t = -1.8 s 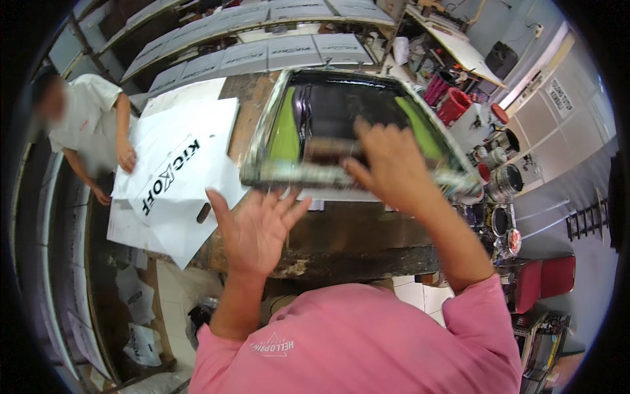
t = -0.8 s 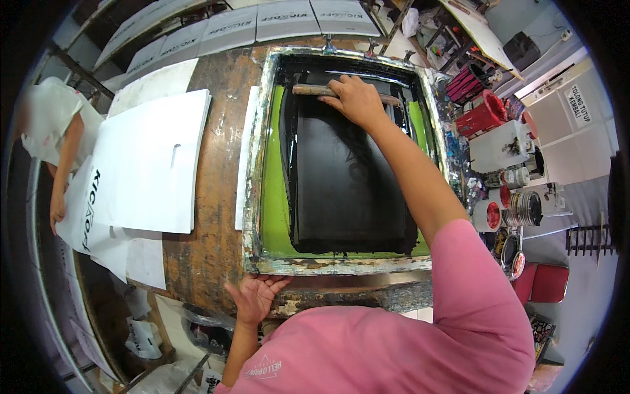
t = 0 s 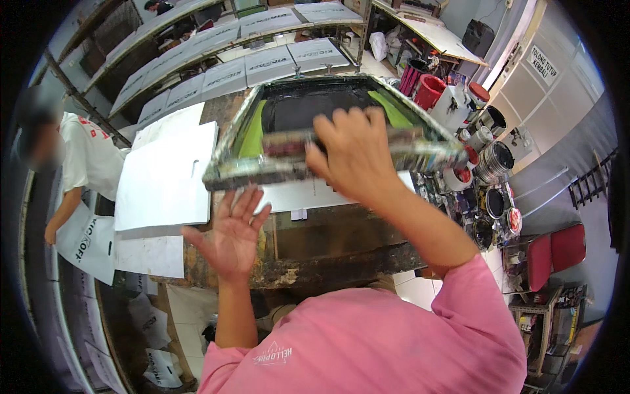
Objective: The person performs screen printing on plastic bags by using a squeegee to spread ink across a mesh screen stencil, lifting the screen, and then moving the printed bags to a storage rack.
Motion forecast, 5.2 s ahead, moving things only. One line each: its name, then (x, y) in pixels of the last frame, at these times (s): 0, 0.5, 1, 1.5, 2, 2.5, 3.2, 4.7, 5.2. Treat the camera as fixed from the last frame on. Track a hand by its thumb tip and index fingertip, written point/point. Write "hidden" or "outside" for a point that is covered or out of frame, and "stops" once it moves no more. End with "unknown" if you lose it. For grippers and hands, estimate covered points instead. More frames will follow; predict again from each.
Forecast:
screen printing frame with green mesh: (327, 128) (309, 89) (305, 68) (309, 85) (321, 145) (323, 156) (325, 156) (309, 67) (314, 70)
wooden squeegee: (342, 141) (321, 58) (319, 40) (332, 58) (347, 183) (314, 94) (335, 184) (325, 46) (328, 44)
white KICKOFF plastic bag: (310, 195) (323, 165) (318, 147) (204, 196) (186, 201) (186, 201) (186, 201) (186, 201) hidden
white KICKOFF plastic bag: hidden hidden (310, 153) (310, 153) hidden hidden hidden (323, 147) (291, 153)
left hand: (185, 231)/(234, 191) (297, 221)/(261, 199) (243, 172)/(228, 159) (144, 223)/(131, 217) (213, 222)/(254, 210) (244, 244)/(266, 237) (238, 239)/(263, 229) (295, 206)/(261, 189) (216, 191)/(200, 176)
right hand: (312, 152)/(327, 139) (298, 60)/(323, 57) (294, 36)/(321, 43) (300, 56)/(323, 50) (333, 188)/(331, 169) (303, 100)/(303, 94) (316, 196)/(325, 183) (293, 37)/(327, 55) (300, 42)/(326, 52)

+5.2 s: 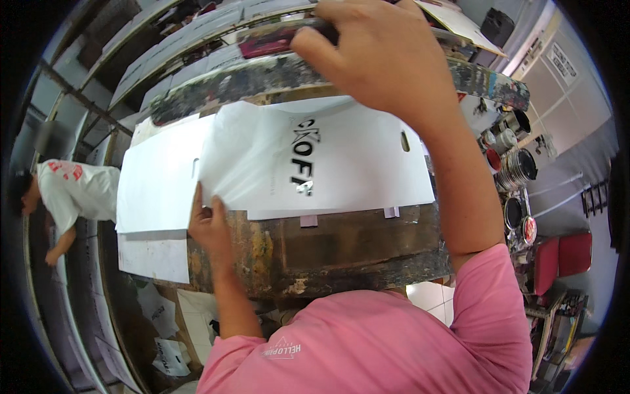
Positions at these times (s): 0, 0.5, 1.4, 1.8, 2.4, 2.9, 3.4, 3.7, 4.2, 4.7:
screen printing frame with green mesh: (330, 71) (305, 78) (338, 153) (336, 156) (335, 155) (343, 153) (348, 117) (333, 80) (325, 69) (317, 73)
wooden squeegee: (349, 34) (348, 44) (355, 224) (339, 135) (323, 88) (353, 204) (360, 106) (351, 48) (348, 37) (351, 42)
white KICKOFF plastic bag: (300, 160) (197, 208) (166, 213) (166, 213) (166, 213) (166, 213) hidden hidden hidden hidden
white KICKOFF plastic bag: (404, 172) (404, 172) (404, 172) (404, 172) (404, 172) (404, 172) (404, 172) (337, 163) (324, 149) (192, 193)
left hand: (217, 198)/(199, 181) (137, 234)/(125, 223) (249, 247)/(283, 235) (242, 265)/(282, 248) (239, 268)/(278, 250) (236, 255)/(276, 243) (248, 220)/(258, 175) (307, 223)/(271, 198) (259, 179)/(243, 160) (144, 224)/(129, 209)
right hand: (311, 33)/(346, 44) (319, 50)/(344, 38) (337, 240)/(341, 219) (321, 147)/(327, 134) (302, 97)/(311, 88) (331, 216)/(342, 195) (316, 113)/(343, 101) (309, 51)/(342, 50) (313, 37)/(344, 33) (321, 46)/(344, 37)

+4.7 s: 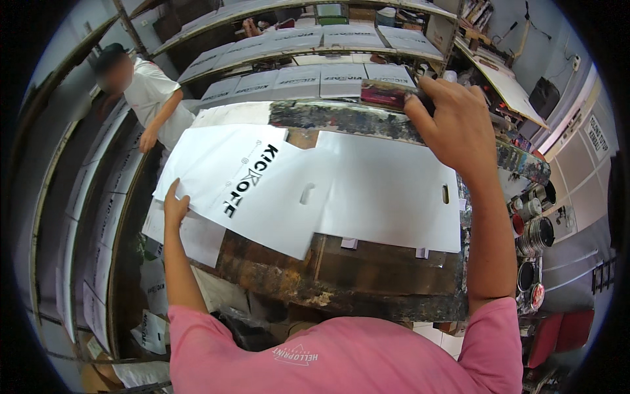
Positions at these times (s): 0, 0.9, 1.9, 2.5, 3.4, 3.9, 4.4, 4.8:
screen printing frame with green mesh: (404, 118) (388, 187) (383, 187) (392, 190) (403, 117) (409, 123) (407, 130) (392, 177)
wooden squeegee: (433, 101) (388, 252) (390, 132) (400, 238) (432, 96) (435, 102) (437, 115) (409, 211)
white KICKOFF plastic bag: (246, 187) (201, 194) (201, 194) (201, 194) hidden hidden hidden hidden
white KICKOFF plastic bag: (389, 192) hidden hidden hidden (384, 193) (358, 191) (239, 198) (232, 199)
left hand: (186, 199)/(175, 181) (286, 243)/(317, 244) (270, 260)/(311, 258) (261, 250)/(307, 254) (355, 236)/(328, 205) (286, 210)/(277, 187) (178, 195)/(165, 184) (270, 227)/(318, 211)
right hand: (414, 99)/(428, 95) (367, 259)/(377, 246) (372, 134)/(383, 131) (378, 239)/(392, 228) (412, 93)/(428, 85) (413, 100)/(432, 98) (413, 112)/(430, 107) (389, 216)/(405, 179)

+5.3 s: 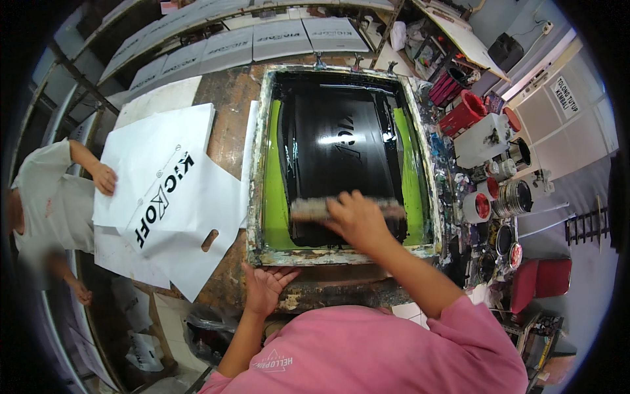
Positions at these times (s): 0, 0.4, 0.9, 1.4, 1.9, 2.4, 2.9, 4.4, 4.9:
screen printing frame with green mesh: (343, 163) (338, 161) (343, 161) (368, 171) (389, 111) (393, 54) (381, 66) (340, 165) (338, 160)
wooden squeegee: (348, 210) (337, 99) (342, 123) (372, 221) (422, 75) (433, 22) (418, 31) (339, 105) (336, 98)
white KICKOFF plastic bag: hidden hidden hidden hidden (345, 180) (353, 160) (236, 183) (105, 220) (105, 220)
left hand: (239, 262)/(276, 249) (232, 276)/(275, 255) (231, 266)/(275, 256) (201, 266)/(258, 246) (308, 240)/(269, 205) (292, 179)/(275, 159) (145, 214)/(135, 197) (228, 279)/(272, 258) (225, 272)/(273, 256)
right hand: (326, 222)/(332, 205) (315, 105)/(327, 96) (317, 130)/(331, 119) (345, 226)/(360, 208) (373, 65)/(401, 65) (397, 7)/(418, 35) (390, 18)/(413, 29) (315, 111)/(327, 103) (312, 103)/(325, 96)

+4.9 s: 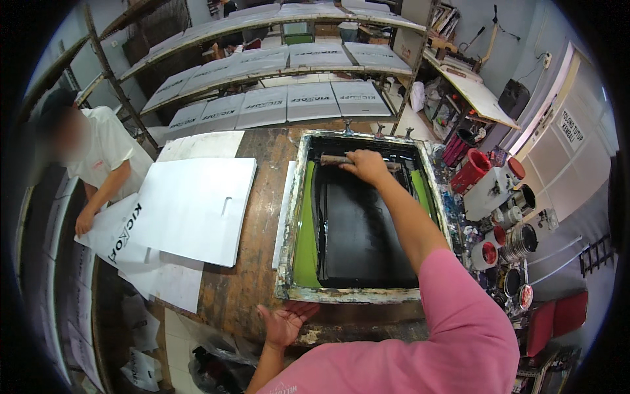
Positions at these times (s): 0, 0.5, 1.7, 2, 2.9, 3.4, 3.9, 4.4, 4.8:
screen printing frame with green mesh: (361, 217) (368, 219) (411, 181) (409, 179) (395, 153) (400, 172) (403, 174) (394, 169) (383, 193)
wooden squeegee: (361, 163) (375, 269) (409, 157) (413, 156) (421, 132) (417, 147) (416, 150) (412, 199) (392, 251)
white KICKOFF plastic bag: hidden hidden (372, 239) (373, 244) (272, 222) (212, 234) (144, 66) stops
left hand: (251, 306)/(298, 296) (254, 289)/(299, 286) (322, 272)/(289, 249) (328, 266)/(297, 243) (191, 224)/(177, 207) (199, 213)/(181, 201) (276, 241)/(276, 219) (276, 258)/(318, 238) (258, 260)/(307, 263)
right hand: (341, 167)/(352, 160) (355, 276)/(369, 262) (362, 155)/(383, 151) (364, 155)/(387, 151) (376, 124)/(403, 131) (372, 141)/(399, 140) (372, 143)/(397, 133) (368, 209)/(394, 187) (362, 268)/(372, 229)

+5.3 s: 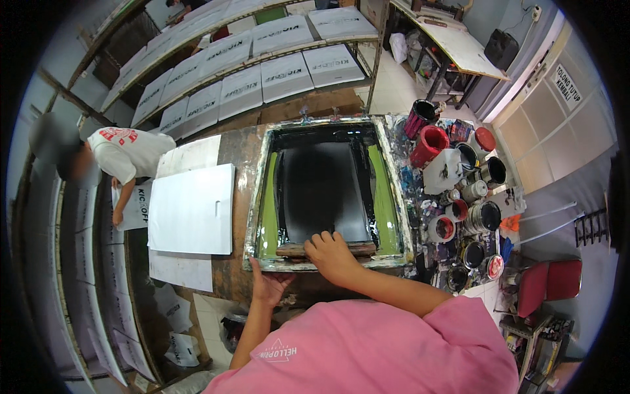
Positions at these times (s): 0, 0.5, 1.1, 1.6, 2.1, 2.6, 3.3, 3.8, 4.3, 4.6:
screen printing frame with green mesh: (325, 192) (326, 194) (325, 199) (327, 197) (329, 198) (327, 201) (315, 199) (296, 177) (288, 159) (283, 162)
wooden squeegee: (327, 250) (324, 251) (330, 251) (332, 260) (323, 180) (320, 149) (322, 232) (310, 168) (307, 139) (303, 141)
white KICKOFF plastic bag: hidden hidden hidden hidden hidden hidden hidden (322, 221) (321, 210) (294, 216)
left hand: (247, 258)/(277, 253) (246, 259)/(275, 252) (253, 259)/(284, 253) (263, 260)/(296, 261) (263, 267)/(292, 269) (257, 271)/(291, 270) (220, 263)/(269, 248) (307, 258)/(285, 236) (287, 225)/(280, 211) (243, 245)/(234, 231)
right hand: (316, 256)/(312, 248) (315, 256)/(312, 248) (316, 261)/(317, 246) (316, 270)/(319, 257) (311, 190)/(310, 175) (302, 154)/(311, 148) (305, 238)/(316, 225) (283, 171)/(303, 159) (278, 144)/(298, 128) (275, 146)/(295, 132)

